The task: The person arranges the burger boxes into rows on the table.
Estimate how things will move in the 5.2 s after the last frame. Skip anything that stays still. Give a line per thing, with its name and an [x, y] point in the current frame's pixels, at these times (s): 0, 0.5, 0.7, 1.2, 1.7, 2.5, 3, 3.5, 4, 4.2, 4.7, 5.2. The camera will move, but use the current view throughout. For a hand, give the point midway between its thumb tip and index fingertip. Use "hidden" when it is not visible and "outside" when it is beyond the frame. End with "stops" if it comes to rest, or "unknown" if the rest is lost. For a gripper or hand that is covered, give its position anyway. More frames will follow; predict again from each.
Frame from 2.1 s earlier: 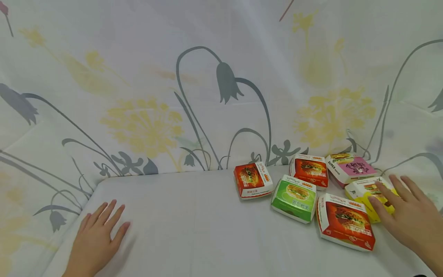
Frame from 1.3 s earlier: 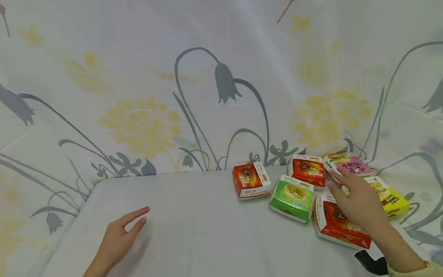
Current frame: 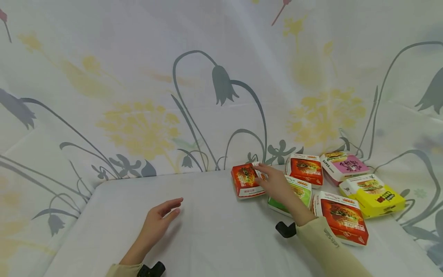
small red burger box: [250, 180] [245, 181] [243, 181] [233, 186] [220, 189] [206, 189] [201, 189] [194, 187] stops
left hand: [184, 204] [189, 199] [190, 198] [195, 194] [201, 192] [199, 190] [195, 188] [190, 186] [187, 185] stops
right hand: [255, 172] [253, 176] [251, 177] [241, 181] [229, 183] [217, 187] [213, 189] [206, 188] [205, 188] [206, 185] [206, 175] [203, 175]

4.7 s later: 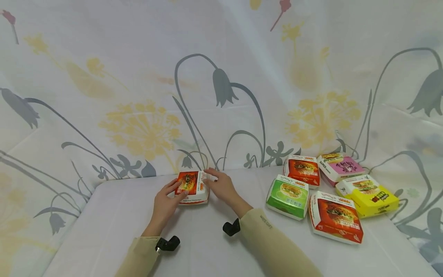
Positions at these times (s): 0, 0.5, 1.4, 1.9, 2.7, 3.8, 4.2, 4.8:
right hand: [206, 175] [203, 175] [203, 181] [202, 182] [202, 189] [199, 188] [201, 187] [224, 174]

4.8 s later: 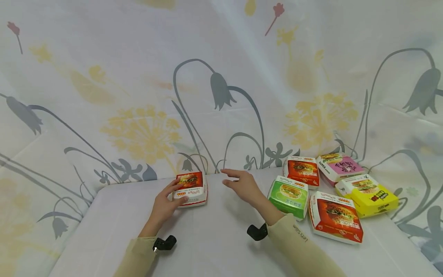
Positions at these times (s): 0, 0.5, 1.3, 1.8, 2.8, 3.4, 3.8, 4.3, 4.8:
green burger box: [288, 197] [288, 197] [288, 198] [285, 200] [257, 212] [243, 218] [236, 221] [228, 225] [219, 227]
right hand: [224, 176] [254, 170] [290, 179] [289, 185] [261, 197] [253, 202] [248, 207] [240, 211] [231, 213]

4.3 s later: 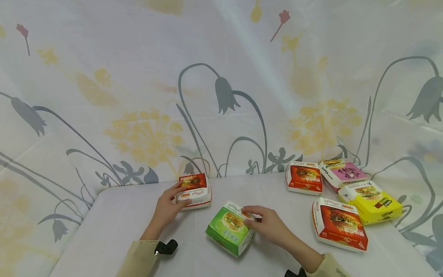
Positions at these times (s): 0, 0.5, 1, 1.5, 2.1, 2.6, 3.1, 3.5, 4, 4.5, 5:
green burger box: [230, 229] [221, 231] [211, 234] [205, 233] [201, 232] [203, 232] [203, 231] stops
left hand: [191, 193] [189, 199] [193, 217] [199, 220] [201, 221] [199, 220] [201, 220] [202, 234] [199, 234] [195, 228] [193, 220]
right hand: [243, 215] [233, 218] [222, 220] [216, 221] [216, 221] [215, 209] [212, 211] [211, 212] [212, 212] [215, 216] [217, 221]

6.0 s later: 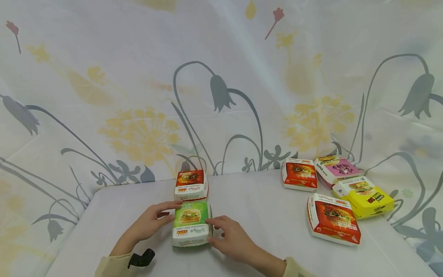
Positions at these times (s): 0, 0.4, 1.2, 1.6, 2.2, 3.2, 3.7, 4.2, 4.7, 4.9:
small red burger box: [299, 174] [299, 174] [299, 174] [299, 174] [299, 174] [299, 175] [298, 175] [293, 178] [279, 180] [271, 180]
left hand: [182, 210] [184, 213] [192, 224] stops
right hand: [208, 229] [203, 229] [207, 225] [234, 193] [281, 158] [306, 165] [304, 169] [298, 172] [284, 174] [276, 174]

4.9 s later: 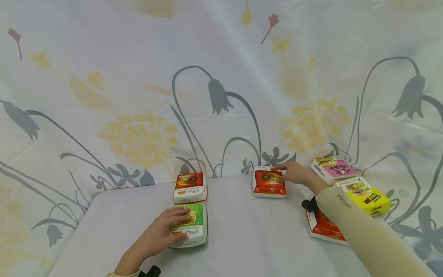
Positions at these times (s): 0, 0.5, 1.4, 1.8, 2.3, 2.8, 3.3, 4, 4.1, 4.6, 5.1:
small red burger box: [269, 182] [252, 185] [238, 187] [237, 188] [237, 187] [237, 189] [235, 190] [237, 190] stops
left hand: [193, 227] [194, 227] [202, 186] [217, 180] [228, 189] [228, 189] [229, 187] [231, 189] stops
right hand: [275, 175] [259, 179] [246, 181] [245, 179] [245, 179] [247, 180] [251, 185] [252, 184] [252, 182] [245, 175] [244, 179]

